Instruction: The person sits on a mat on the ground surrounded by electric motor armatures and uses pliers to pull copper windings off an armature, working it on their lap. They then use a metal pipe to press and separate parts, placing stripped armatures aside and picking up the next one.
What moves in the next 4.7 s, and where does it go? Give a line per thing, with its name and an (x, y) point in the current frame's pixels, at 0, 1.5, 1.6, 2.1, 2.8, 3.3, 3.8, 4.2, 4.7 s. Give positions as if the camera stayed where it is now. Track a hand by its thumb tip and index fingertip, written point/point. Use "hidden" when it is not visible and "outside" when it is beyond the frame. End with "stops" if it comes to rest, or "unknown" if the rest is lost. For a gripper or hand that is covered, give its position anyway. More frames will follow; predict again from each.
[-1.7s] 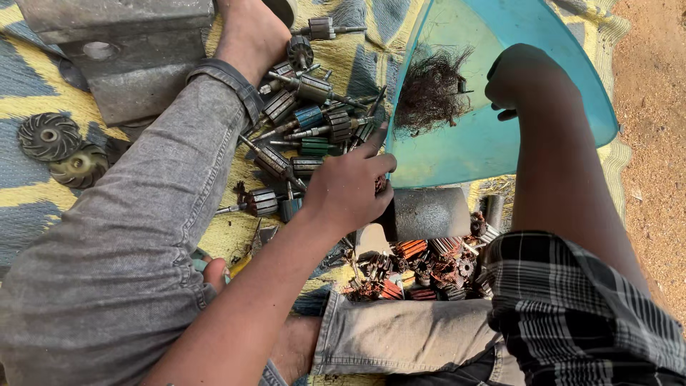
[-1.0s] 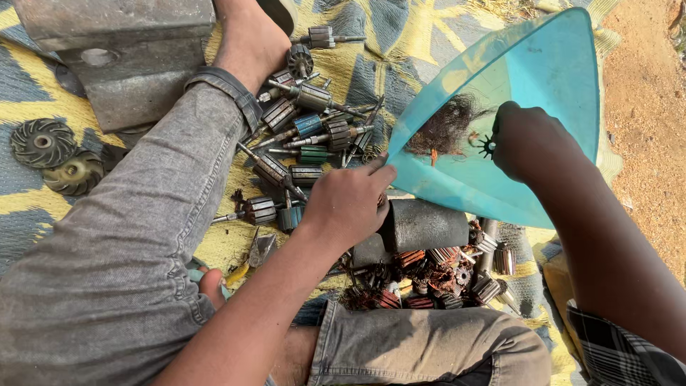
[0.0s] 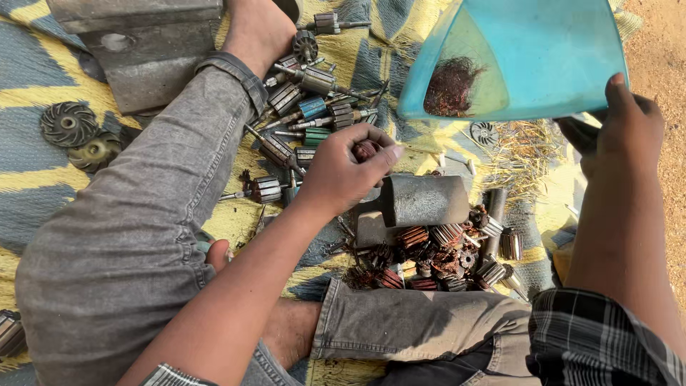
teal plastic bin: (514, 59) (504, 80) stops
copper-wound armature: (364, 151) (337, 136) (340, 144) (337, 147) (356, 160) (375, 187) (377, 185) (396, 189) (464, 199)
yellow-handled pliers: (257, 231) (277, 240) (274, 242) (322, 240) (425, 233) (401, 244) (418, 231) (436, 237) (498, 240)
left hand: (398, 154)/(390, 144) (332, 134)/(332, 113) (329, 125)/(346, 113) (323, 100)/(364, 115) (374, 151)/(361, 147) (374, 143)/(381, 181) (379, 147)/(373, 188) (411, 153)/(390, 189) (478, 164)/(454, 202)
right hand: (617, 82)/(614, 92) (261, 259)/(286, 255) (263, 260)/(284, 251) (261, 242)/(275, 234) (405, 282)/(400, 243) (383, 271)/(368, 257) (400, 254)/(416, 230) (420, 255)/(438, 241) (471, 249)/(493, 249)

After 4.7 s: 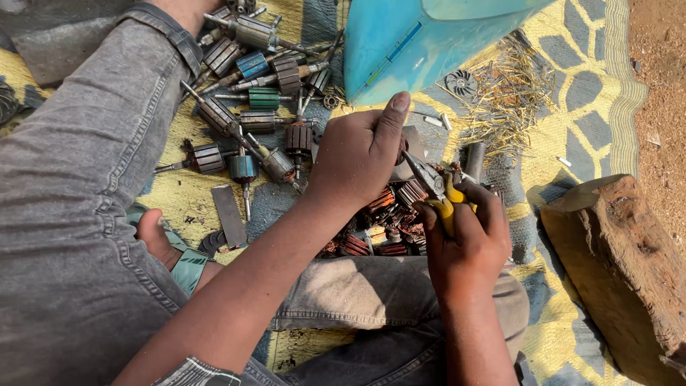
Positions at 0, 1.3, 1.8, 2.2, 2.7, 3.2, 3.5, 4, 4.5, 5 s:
copper-wound armature: (400, 148) (381, 146) (380, 144) (380, 143) (379, 142) (375, 139) (376, 142) (369, 142) (379, 140) (380, 159)
yellow-handled pliers: (437, 191) (426, 190) (419, 189) (422, 188) (420, 192) (411, 191) (415, 191) (402, 196) (440, 182) (530, 231)
left hand: (405, 102)/(395, 154) (378, 108)/(375, 152) (373, 104)/(373, 151) (367, 97)/(374, 146) (370, 100)/(371, 146) (369, 102)/(365, 146) (370, 107)/(367, 148) (371, 105)/(367, 116) (397, 164)/(388, 124) (390, 196)/(381, 149)
right hand: (422, 207)/(447, 205) (433, 217)/(442, 193) (413, 216)/(430, 192) (418, 211)/(433, 190) (428, 219)/(434, 192) (404, 217)/(424, 205) (396, 219)/(427, 205) (395, 230)/(386, 214) (418, 218)/(412, 203) (459, 228)/(454, 227)

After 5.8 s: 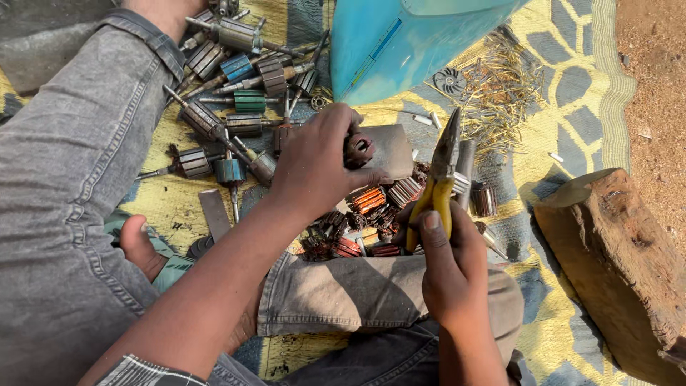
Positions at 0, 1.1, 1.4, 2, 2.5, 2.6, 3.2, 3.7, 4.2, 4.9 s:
copper-wound armature: (358, 150) (377, 151) (376, 152) (378, 151) (378, 132) (361, 105) (369, 139) hidden hidden hidden
yellow-handled pliers: (442, 174) (480, 188) (441, 176) (547, 241) (435, 181) (411, 187) (390, 195) (598, 66) (557, 150) (552, 167)
left hand: (387, 181)/(356, 115) (376, 178)/(376, 130) (388, 192)/(369, 138) (373, 182)/(371, 135) (392, 176)/(374, 124) (369, 138)/(367, 103) (374, 162)/(378, 142) (350, 115)/(341, 102) (421, 267)/(439, 184) (378, 311)/(397, 258)
right hand: (434, 216)/(415, 212) (452, 229)/(442, 222) (433, 221)/(435, 225) (485, 268)/(464, 236) (419, 217)/(407, 200) (401, 225)/(392, 202) (399, 231)/(382, 236) (544, 80)/(541, 79) (559, 173)/(527, 165) (568, 176)/(550, 170)

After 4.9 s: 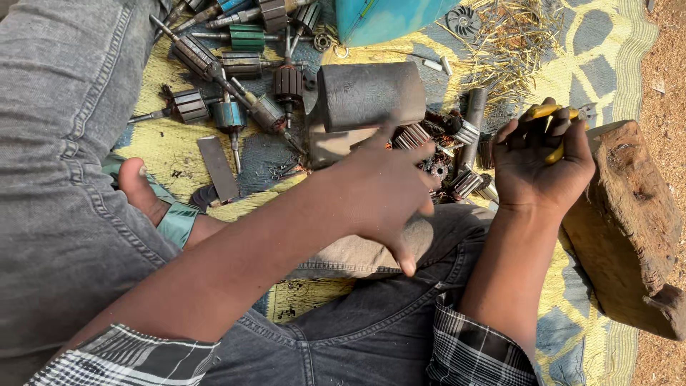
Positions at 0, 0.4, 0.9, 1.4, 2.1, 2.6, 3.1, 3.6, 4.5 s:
copper-wound armature: hidden hidden hidden (352, 198) (285, 83) (279, 93) (276, 101) (246, 65) (270, 80)
yellow-handled pliers: (570, 116) (569, 108) (564, 109) (565, 105) (359, 135) (342, 138) (311, 174) (302, 175) (329, 153)
left hand: (385, 258)/(404, 209) (328, 176)/(336, 160) (354, 167)/(363, 146) (345, 226)/(352, 197) (285, 65)/(308, 50) (260, 30)/(298, 65) (224, 23)/(275, 90) (193, 14)/(252, 39) (222, 21)/(260, 45)
right hand: (586, 125)/(568, 118) (589, 116)/(567, 108) (582, 117)/(562, 106) (574, 114)/(553, 104) (364, 178)/(365, 149) (356, 175)/(360, 145) (306, 206)/(303, 214) (319, 204)/(298, 195) (333, 186)/(346, 186)

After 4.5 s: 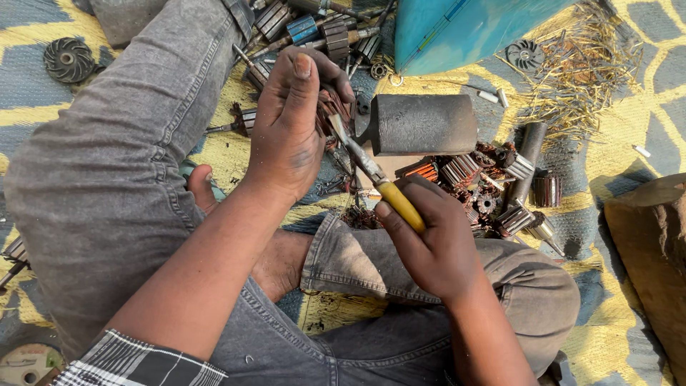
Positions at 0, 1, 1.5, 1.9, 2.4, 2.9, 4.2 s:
copper-wound armature: (332, 109) (316, 98) (365, 109) (400, 117) (400, 121) (440, 183) hidden
yellow-handled pliers: (377, 178) (531, 145) (513, 136) (521, 154) (602, 221) (516, 152) (633, 142)
left hand: (299, 58)/(327, 78) (370, 135)/(328, 64) (395, 154)/(371, 90) (409, 158)/(406, 88) (413, 152)/(405, 95) (435, 198)/(429, 168) (372, 207)/(378, 207)
right hand: (378, 210)/(390, 210) (508, 183)/(503, 152) (490, 187)/(473, 173) (479, 192)/(482, 193) (492, 190)/(493, 195) (433, 211)/(471, 176) (624, 154)/(595, 151)

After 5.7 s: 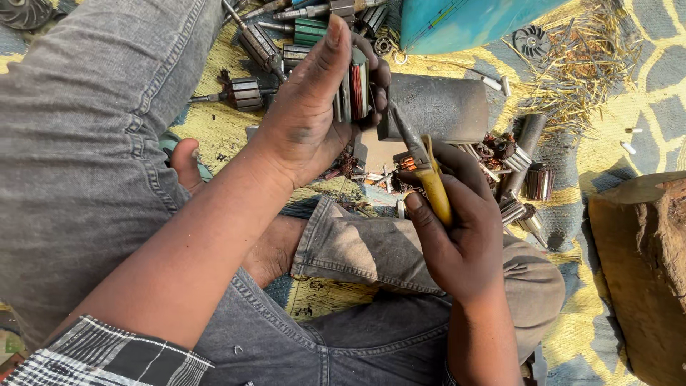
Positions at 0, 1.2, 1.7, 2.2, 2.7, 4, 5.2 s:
yellow-handled pliers: (423, 163) (396, 161) (395, 166) (391, 149) (416, 142) (383, 198) (551, 188)
green armature with copper windings: (355, 88) (349, 64) (363, 97) (351, 78) (380, 121) (367, 125) (492, 213)
left hand: (334, 37)/(369, 65) (361, 63)/(370, 61) (381, 140)/(384, 70) (326, 49)/(345, 57) (374, 81)/(374, 111) (353, 68)/(387, 98) (540, 168)/(516, 180)
right hand: (411, 196)/(410, 170) (395, 190)/(406, 186) (397, 189)/(379, 190) (385, 191)/(373, 173) (379, 208)/(406, 201) (387, 212)/(385, 208) (498, 213)/(491, 209)

